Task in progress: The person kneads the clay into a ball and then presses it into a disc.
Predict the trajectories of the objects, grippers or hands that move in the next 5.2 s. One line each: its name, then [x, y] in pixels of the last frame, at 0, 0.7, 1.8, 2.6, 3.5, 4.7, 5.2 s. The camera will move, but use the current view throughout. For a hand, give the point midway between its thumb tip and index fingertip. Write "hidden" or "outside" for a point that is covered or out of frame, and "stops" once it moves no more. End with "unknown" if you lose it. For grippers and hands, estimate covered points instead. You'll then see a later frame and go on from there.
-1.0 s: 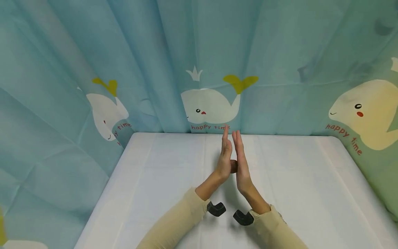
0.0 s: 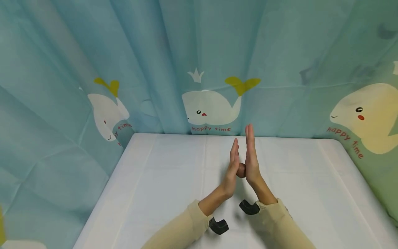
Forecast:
left hand: [236, 147] [238, 141] [231, 134] [228, 133] [233, 141] [230, 134] [230, 136]
right hand: [251, 133] [250, 139] [243, 147] [243, 146] [250, 134] [244, 143] [246, 139]

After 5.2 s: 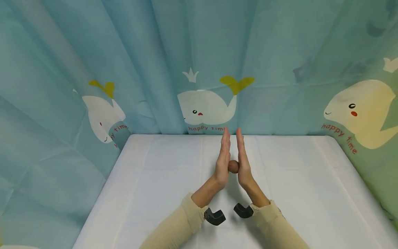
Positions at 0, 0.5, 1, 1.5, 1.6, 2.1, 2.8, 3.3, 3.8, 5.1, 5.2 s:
right hand: [241, 137] [245, 131] [239, 135] [234, 143] [234, 145] [239, 141] [241, 142] [246, 134] [243, 137] [242, 146] [243, 144]

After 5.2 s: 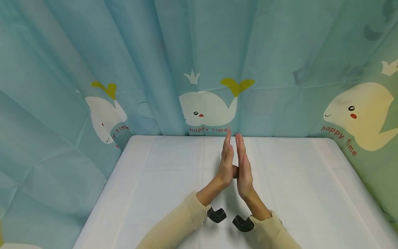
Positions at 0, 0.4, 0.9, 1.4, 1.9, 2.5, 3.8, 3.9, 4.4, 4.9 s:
right hand: [243, 145] [245, 136] [240, 143] [240, 145] [243, 140] [243, 143] [242, 142] [239, 146] [248, 136] [244, 137]

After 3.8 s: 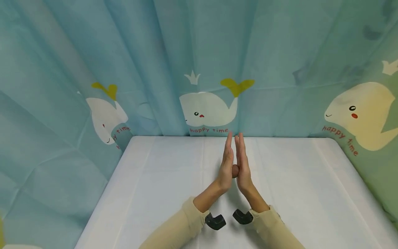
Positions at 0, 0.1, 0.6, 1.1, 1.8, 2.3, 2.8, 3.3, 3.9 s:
right hand: [243, 142] [239, 146] [249, 136] [244, 138] [240, 140] [238, 144] [242, 138] [245, 134] [243, 139]

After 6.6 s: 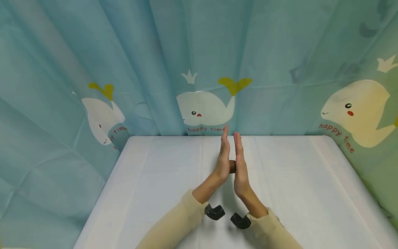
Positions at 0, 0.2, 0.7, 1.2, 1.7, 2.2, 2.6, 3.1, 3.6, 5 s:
left hand: [227, 133] [230, 139] [227, 135] [234, 142] [231, 139] [224, 137] [228, 139] [231, 141] [228, 138] [226, 136]
right hand: [238, 143] [243, 135] [241, 140] [246, 134] [242, 139] [242, 145] [245, 140] [248, 135] [245, 141] [241, 143]

